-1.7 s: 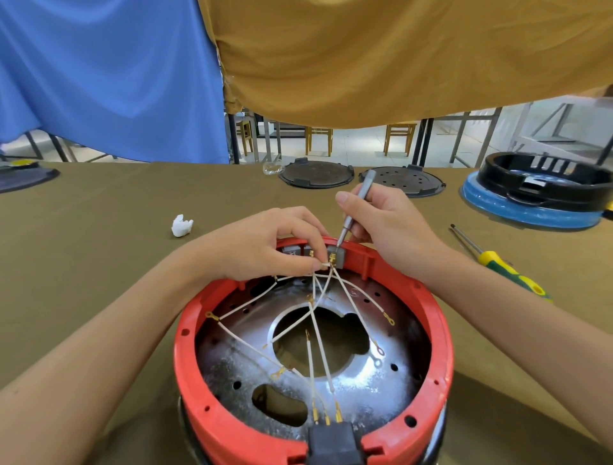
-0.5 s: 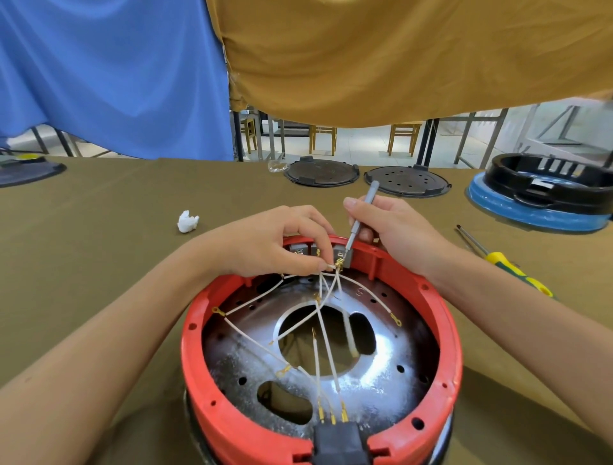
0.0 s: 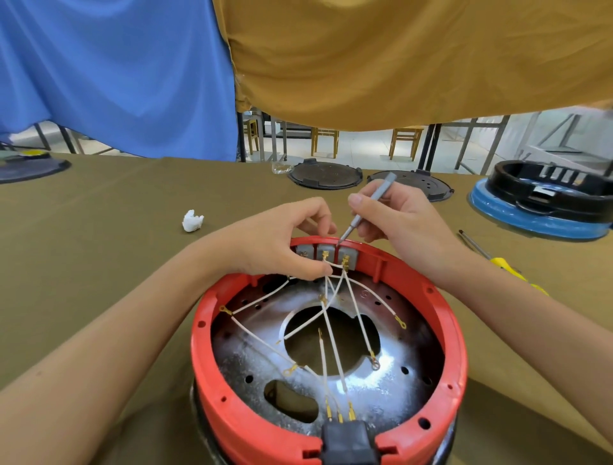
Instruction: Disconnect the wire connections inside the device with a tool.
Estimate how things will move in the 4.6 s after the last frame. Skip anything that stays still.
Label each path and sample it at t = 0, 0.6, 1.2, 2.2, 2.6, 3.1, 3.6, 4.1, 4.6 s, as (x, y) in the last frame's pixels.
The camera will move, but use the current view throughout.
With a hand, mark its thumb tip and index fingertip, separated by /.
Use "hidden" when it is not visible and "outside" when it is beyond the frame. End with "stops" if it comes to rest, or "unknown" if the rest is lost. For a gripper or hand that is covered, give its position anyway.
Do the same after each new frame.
slim gray screwdriver: (369, 205) (351, 213) (348, 207) (350, 209) (348, 208) (346, 211) (347, 212) (353, 210) (341, 214)
left hand: (333, 269)/(327, 238) (335, 270)/(324, 271) (336, 271)/(324, 271) (335, 272)/(324, 272) (326, 272)/(320, 267) (327, 274)/(321, 270) (325, 275)/(318, 273) (326, 276)/(320, 274) (330, 276)/(326, 274)
right hand: (350, 197)/(350, 212) (334, 203)/(338, 222) (333, 199)/(339, 219) (329, 197)/(337, 219) (327, 200)/(333, 215) (326, 201)/(333, 218) (330, 198)/(336, 223) (339, 191)/(342, 220) (321, 203)/(326, 227)

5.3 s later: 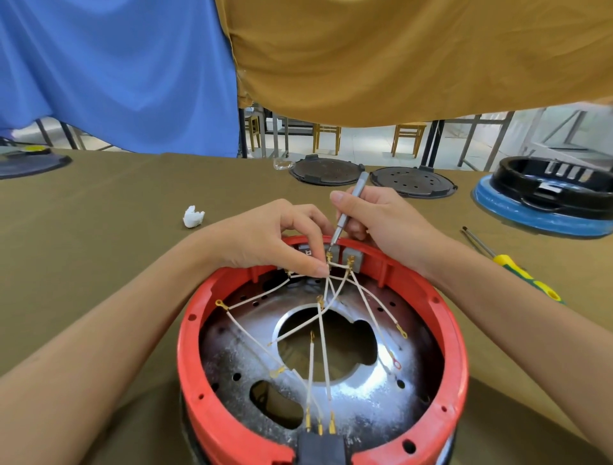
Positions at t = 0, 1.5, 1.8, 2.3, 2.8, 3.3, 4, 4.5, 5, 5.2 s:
red round appliance housing: (322, 361) (322, 361) (322, 361) (322, 361) (322, 361) (322, 361) (332, 319) (332, 318) (339, 310) (340, 310)
slim gray screwdriver: (350, 207) (407, 190) (415, 194) (411, 200) (470, 209) (490, 226) (445, 204) (410, 204) (417, 218) (417, 219)
white wire with several brass terminals: (351, 273) (358, 220) (371, 212) (383, 217) (432, 201) (453, 246) (433, 235) hidden hidden hidden
white wire with ring terminal: (326, 361) (326, 361) (326, 361) (326, 361) (326, 361) (326, 361) (352, 324) (346, 324) (353, 295) (353, 292)
short white wire: (310, 377) (310, 377) (310, 377) (310, 377) (310, 377) (310, 377) (333, 335) (328, 334) (342, 304) (341, 303)
left hand: (329, 273)/(325, 270) (337, 215)/(325, 215) (351, 203)/(345, 188) (324, 206)/(335, 189) (317, 240)/(332, 238) (322, 230)/(311, 227) (309, 236)/(328, 219) (303, 234)/(326, 222) (299, 221)/(305, 205) (275, 240)/(288, 225)
right hand: (333, 191)/(337, 220) (374, 183)/(369, 193) (369, 210)/(380, 195) (376, 216)/(382, 191) (433, 203)/(443, 195) (467, 225)/(477, 215) (441, 215)/(430, 203) (422, 208)/(422, 212) (395, 229)/(388, 214) (397, 233)/(389, 215)

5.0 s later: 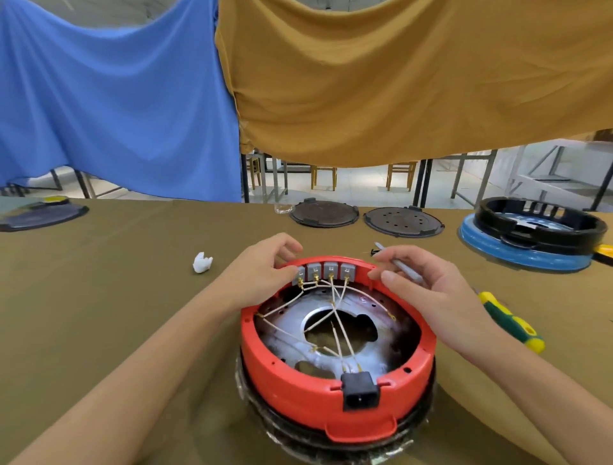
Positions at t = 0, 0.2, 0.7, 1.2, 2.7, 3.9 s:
red round appliance housing: (337, 350) (338, 349) (353, 361) (341, 360) (336, 394) (332, 400)
slim gray screwdriver: (400, 265) (401, 266) (412, 258) (417, 259) (414, 269) (368, 279)
white wire with ring terminal: (346, 337) (346, 334) (345, 347) (316, 333) (335, 347) (344, 351)
short white wire: (338, 345) (338, 344) (327, 357) (294, 333) (341, 329) (340, 327)
left hand: (300, 267)/(305, 252) (279, 285)/(291, 271) (291, 297)/(299, 276) (292, 261)/(290, 245) (317, 292)/(333, 281) (339, 303)/(338, 310)
right hand: (383, 274)/(376, 262) (385, 278)/(377, 262) (392, 279)/(388, 251) (398, 273)/(394, 252) (407, 258)/(393, 270) (355, 273)/(352, 283)

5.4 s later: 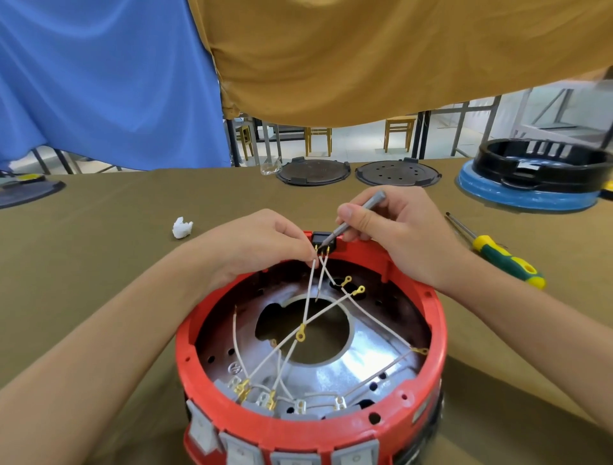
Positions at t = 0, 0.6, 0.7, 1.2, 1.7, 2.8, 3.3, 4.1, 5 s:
red round appliance housing: (311, 352) (311, 352) (311, 352) (311, 352) (311, 352) (311, 352) (311, 352) (310, 340) (299, 352)
slim gray screwdriver: (352, 219) (348, 214) (353, 211) (348, 214) (349, 217) (359, 177) (411, 179) (398, 177) (373, 215)
white wire with ring terminal: (308, 294) (309, 293) (309, 294) (310, 293) (310, 296) (301, 206) (382, 194) (480, 256) (480, 256)
left hand: (321, 256)/(324, 264) (320, 257)/(323, 265) (320, 257)/(323, 265) (322, 258)/(321, 266) (321, 257)/(324, 266) (288, 170)/(300, 177) (309, 232)/(318, 212) (286, 235)/(322, 228) (340, 276)/(314, 260)
right hand: (343, 208)/(340, 221) (343, 193)/(337, 219) (345, 193)/(340, 214) (343, 194)/(337, 217) (339, 208)/(336, 220) (337, 201)/(336, 188) (386, 196)/(382, 185) (407, 156)/(377, 179) (352, 201)/(353, 223)

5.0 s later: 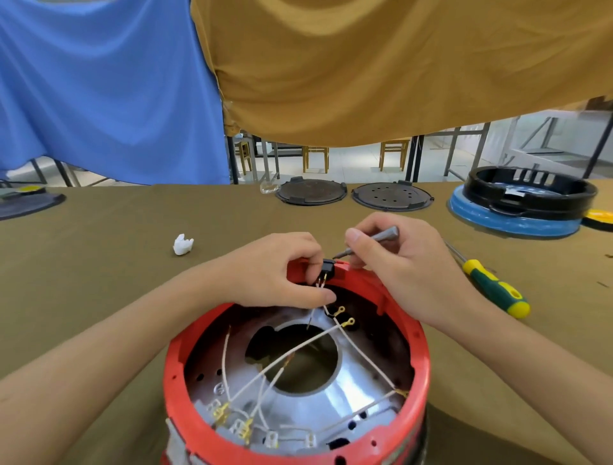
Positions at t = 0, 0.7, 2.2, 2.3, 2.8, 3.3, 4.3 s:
red round appliance housing: (297, 372) (284, 382) stops
slim gray screwdriver: (368, 242) (366, 254) (364, 262) (367, 260) (367, 255) (366, 268) (366, 263)
left hand: (336, 297)/(312, 282) (326, 287)/(314, 295) (327, 285)/(317, 289) stops
right hand: (349, 228)/(349, 248) (347, 239)/(353, 264) (340, 270)/(336, 270) (341, 265)/(339, 266) (353, 254)/(347, 258) (342, 280)/(334, 268) (345, 274)/(337, 266)

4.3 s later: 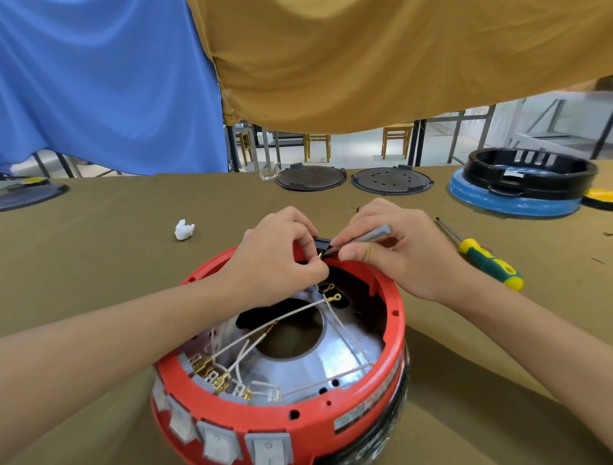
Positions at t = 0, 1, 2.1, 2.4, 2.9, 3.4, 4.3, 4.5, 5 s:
red round appliance housing: (280, 352) (280, 352) (280, 352) (280, 352) (284, 336) (300, 322) (335, 331) (330, 335) (343, 342)
slim gray screwdriver: (360, 240) (361, 232) (331, 216) (349, 205) (433, 191) (429, 224) (381, 218) (374, 210) (371, 215)
short white wire: hidden hidden (291, 261) (314, 229) (402, 214) (434, 262) hidden hidden hidden
left hand: (324, 263)/(314, 267) (323, 267)/(313, 269) (310, 240)/(310, 253) (298, 234)/(304, 228) (260, 245)/(281, 238) (255, 250)/(275, 235) (261, 275)/(269, 259) (280, 238)/(281, 226) (280, 243)/(286, 228)
right hand: (339, 250)/(333, 243) (355, 224)/(340, 236) (306, 238)/(313, 229) (326, 224)/(332, 211) (413, 204)/(423, 186) (415, 238)/(415, 230) (366, 243)/(364, 221) (372, 217)/(380, 220) (372, 219)/(379, 223)

